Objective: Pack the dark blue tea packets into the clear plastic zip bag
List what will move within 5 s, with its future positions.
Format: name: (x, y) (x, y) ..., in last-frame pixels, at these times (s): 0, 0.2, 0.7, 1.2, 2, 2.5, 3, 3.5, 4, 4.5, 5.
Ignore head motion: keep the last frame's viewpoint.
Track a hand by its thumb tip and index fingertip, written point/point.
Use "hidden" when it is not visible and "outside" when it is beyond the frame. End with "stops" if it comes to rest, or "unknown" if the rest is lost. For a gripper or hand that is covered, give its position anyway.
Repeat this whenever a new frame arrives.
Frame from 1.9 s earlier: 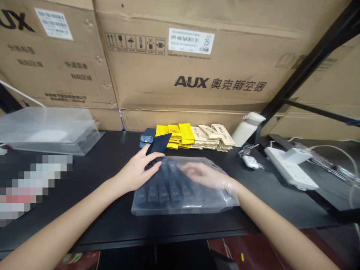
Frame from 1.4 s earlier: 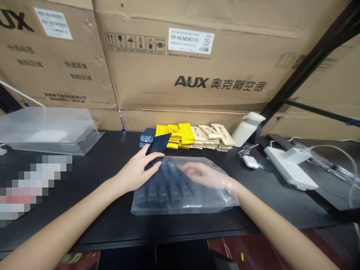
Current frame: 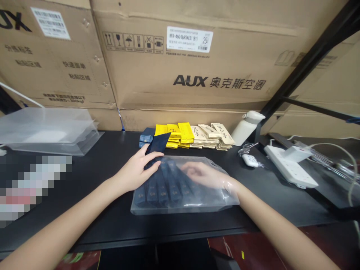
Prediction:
right hand: (185, 176)/(178, 173) (185, 175)/(179, 173) (186, 176)/(178, 173) (185, 176)/(178, 173) (184, 175)/(179, 171) (190, 171)/(179, 163) (188, 181)/(185, 174) (188, 182)/(179, 170) (191, 186)/(178, 171) (190, 187)/(178, 174) (189, 186)/(178, 175)

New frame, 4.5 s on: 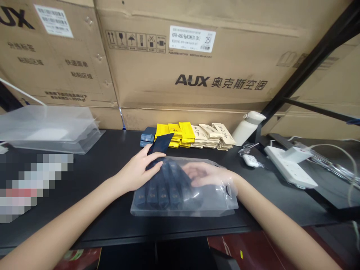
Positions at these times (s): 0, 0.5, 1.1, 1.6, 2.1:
right hand: (191, 186)/(179, 173) (190, 185)/(179, 174) (189, 180)/(180, 173) stops

